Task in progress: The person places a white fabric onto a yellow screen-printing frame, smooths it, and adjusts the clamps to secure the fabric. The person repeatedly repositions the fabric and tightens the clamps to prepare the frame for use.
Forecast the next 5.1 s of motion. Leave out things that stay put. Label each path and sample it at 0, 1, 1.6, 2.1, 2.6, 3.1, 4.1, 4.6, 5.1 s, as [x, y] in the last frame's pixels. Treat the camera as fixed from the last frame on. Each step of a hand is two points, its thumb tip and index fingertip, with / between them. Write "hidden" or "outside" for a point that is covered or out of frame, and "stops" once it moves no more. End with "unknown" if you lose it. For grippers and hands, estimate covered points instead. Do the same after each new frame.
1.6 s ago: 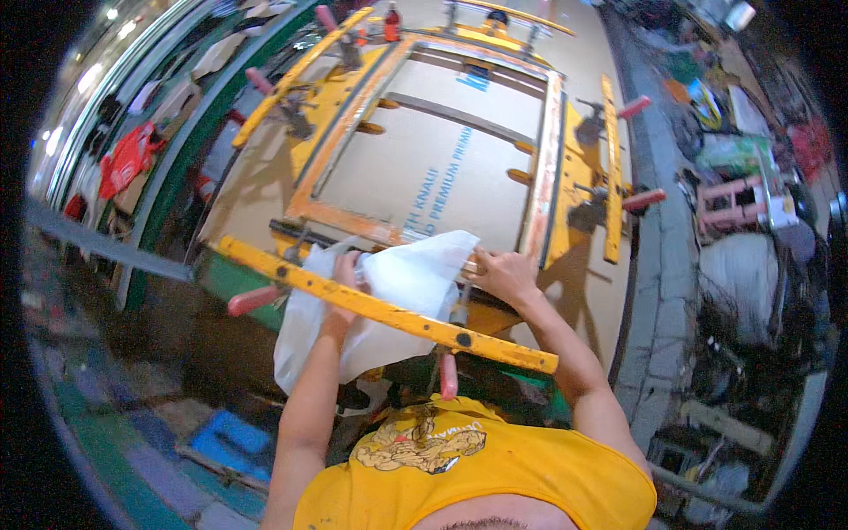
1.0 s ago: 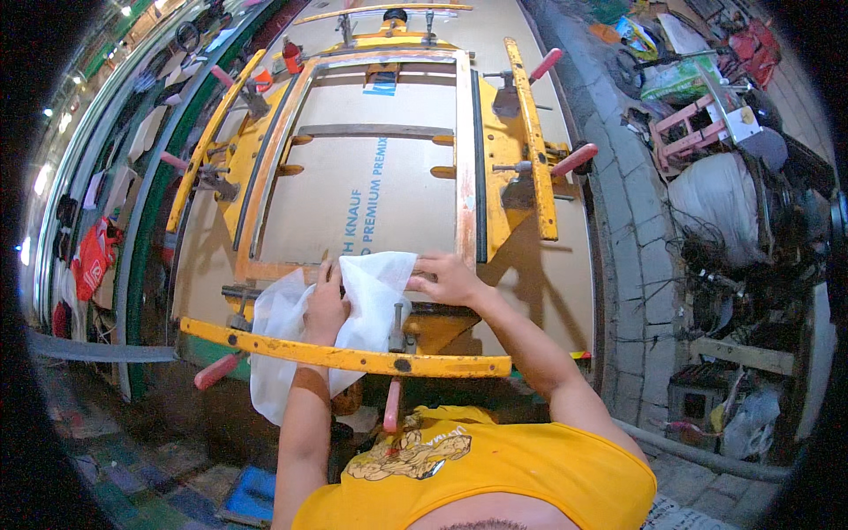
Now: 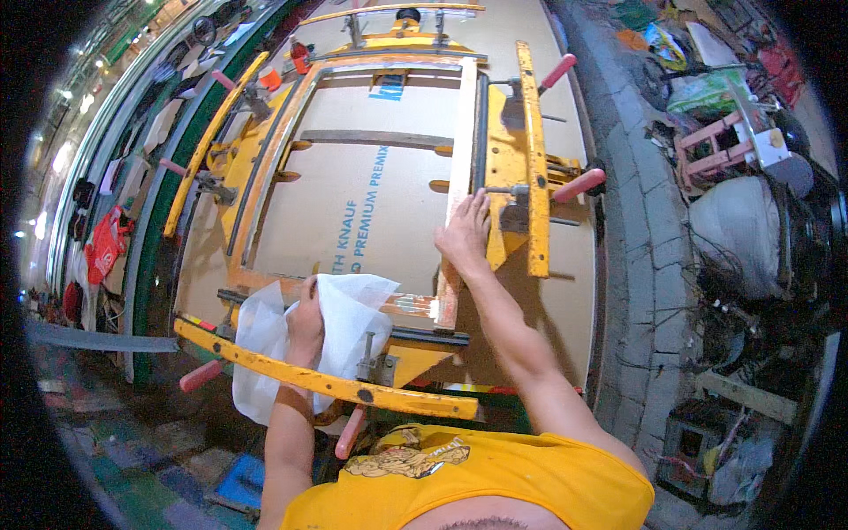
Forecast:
white mesh fabric: [322, 338] [323, 363] [310, 373] [312, 376] [310, 388] [324, 380] [314, 351] [321, 316] [320, 271]
left hand: [328, 298]/[325, 278] [327, 346]/[325, 327] [336, 346]/[332, 327] [350, 368]/[349, 354] [343, 396]/[346, 384] [339, 357]/[340, 338] [386, 300]/[385, 280] [333, 335]/[314, 307] [335, 339]/[322, 315]
right hand: [445, 228]/[475, 195] [444, 292]/[440, 276] outside outside outside [358, 468]/[353, 458] [396, 335]/[375, 301] [411, 204]/[411, 199] [409, 149]/[429, 121]

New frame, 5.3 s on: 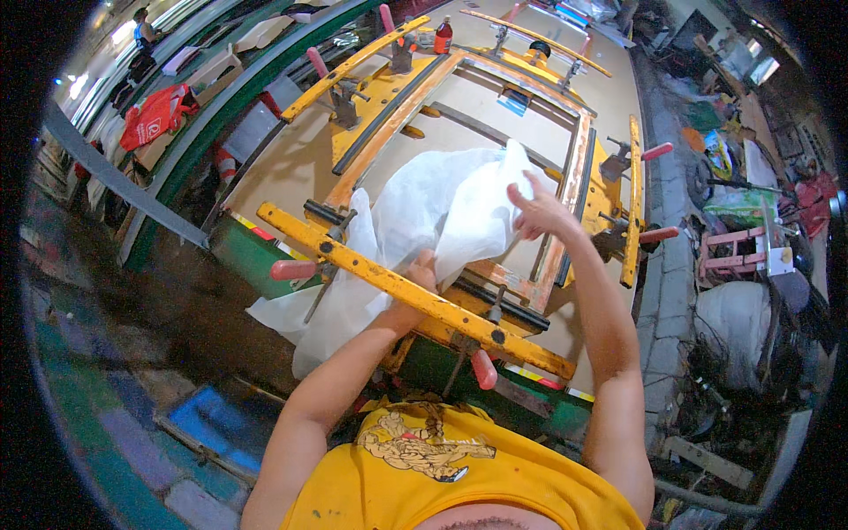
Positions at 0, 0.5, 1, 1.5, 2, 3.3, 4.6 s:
white mesh fabric: [417, 232] [428, 232] [454, 240] [470, 228] [459, 210] [472, 236] [469, 174]
left hand: [438, 270]/[432, 263] [431, 362]/[428, 328] [489, 173]/[496, 160] [528, 77]/[532, 68] [476, 45]/[491, 53] [486, 164]/[486, 159] [436, 60]/[432, 66]
right hand: [504, 185]/[527, 175] [555, 179]/[554, 169] [615, 239]/[587, 138] [581, 199]/[588, 168] [537, 151]/[541, 150] [583, 172]/[581, 175] [612, 152]/[622, 124]

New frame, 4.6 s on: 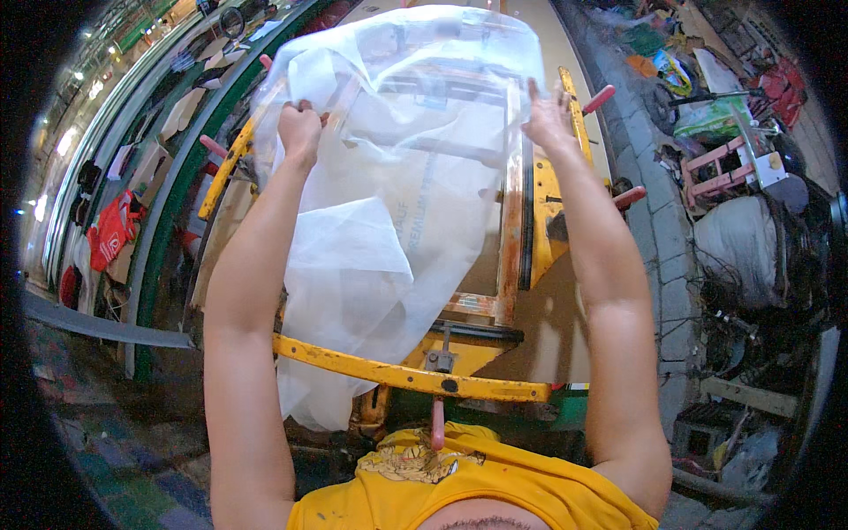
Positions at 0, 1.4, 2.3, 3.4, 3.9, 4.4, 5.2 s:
white mesh fabric: [391, 199] [378, 228] stops
left hand: [307, 101]/[309, 107] [415, 377]/[412, 352] [266, 484]/[258, 463] [133, 386]/[114, 361] [79, 328]/[72, 306] [89, 325]/[79, 302] [89, 252]/[84, 235]
right hand: [537, 114]/[538, 79] [451, 426]/[448, 380] [319, 504]/[321, 487] [248, 418]/[252, 401] [180, 388]/[184, 372] [177, 373]/[184, 359] [168, 325]/[177, 313]

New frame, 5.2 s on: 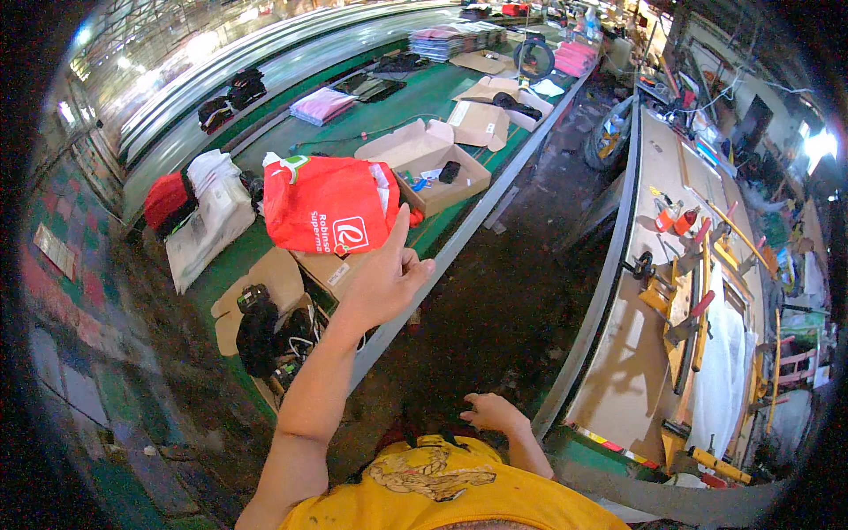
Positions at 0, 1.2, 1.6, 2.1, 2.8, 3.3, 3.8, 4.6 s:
left hand: [428, 266]/[399, 209] [552, 210]/[545, 176] [585, 211]/[583, 190] [566, 204]/[583, 197] [521, 242]/[522, 234] [447, 283]/[448, 280] [290, 443]/[306, 450] [231, 503]/[235, 505]
right hand: [462, 416]/[468, 398] [538, 291]/[544, 285] [573, 281]/[577, 277] [579, 245]/[583, 242] [529, 263]/[526, 253] [480, 291]/[476, 280] [355, 429]/[341, 416] [251, 494]/[245, 487]

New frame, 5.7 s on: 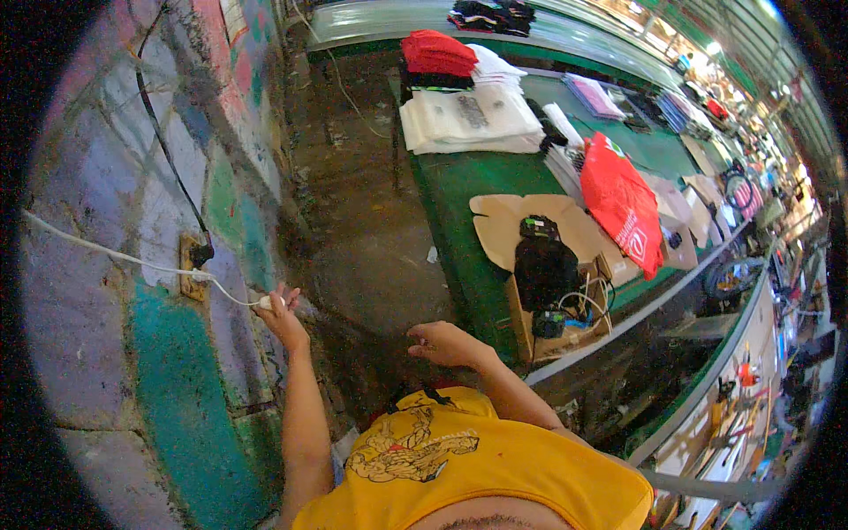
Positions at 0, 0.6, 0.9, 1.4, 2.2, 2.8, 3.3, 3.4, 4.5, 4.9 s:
left hand: [274, 290]/[267, 290] [415, 334]/[416, 334] [505, 358]/[503, 357] [579, 367]/[576, 366] [564, 368]/[561, 368] [561, 378]/[558, 376] [562, 383]/[558, 378] [564, 383]/[560, 379] [617, 384]/[613, 380] [643, 370]/[639, 366]
right hand: [412, 350]/[412, 335] [467, 413]/[468, 396] [524, 413]/[523, 396] [594, 395]/[595, 383] [568, 403]/[566, 390] [570, 408]/[569, 395] [573, 400]/[571, 389] [573, 400]/[571, 390] [614, 389]/[613, 382] [641, 355]/[640, 350]

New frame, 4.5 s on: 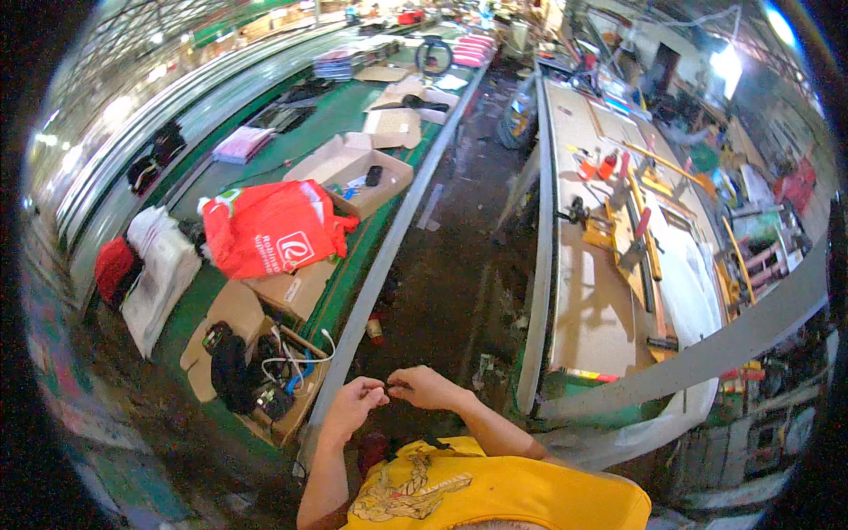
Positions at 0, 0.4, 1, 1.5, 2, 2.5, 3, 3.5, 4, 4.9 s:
left hand: [380, 391]/[381, 386] [395, 350]/[395, 346] [416, 233]/[416, 234] [471, 180]/[472, 181] [535, 152]/[535, 156] [558, 151]/[560, 155] [563, 186]/[561, 193] [595, 231]/[591, 240] [597, 232]/[594, 240] [592, 237]/[586, 241]
right hand: [393, 391]/[391, 382] [390, 332]/[391, 325] [435, 236]/[436, 234] [494, 186]/[495, 188] [540, 163]/[541, 167] [559, 166]/[562, 171] [588, 224]/[584, 230] [596, 270]/[588, 281] [599, 270]/[584, 274] [595, 276]/[581, 278]

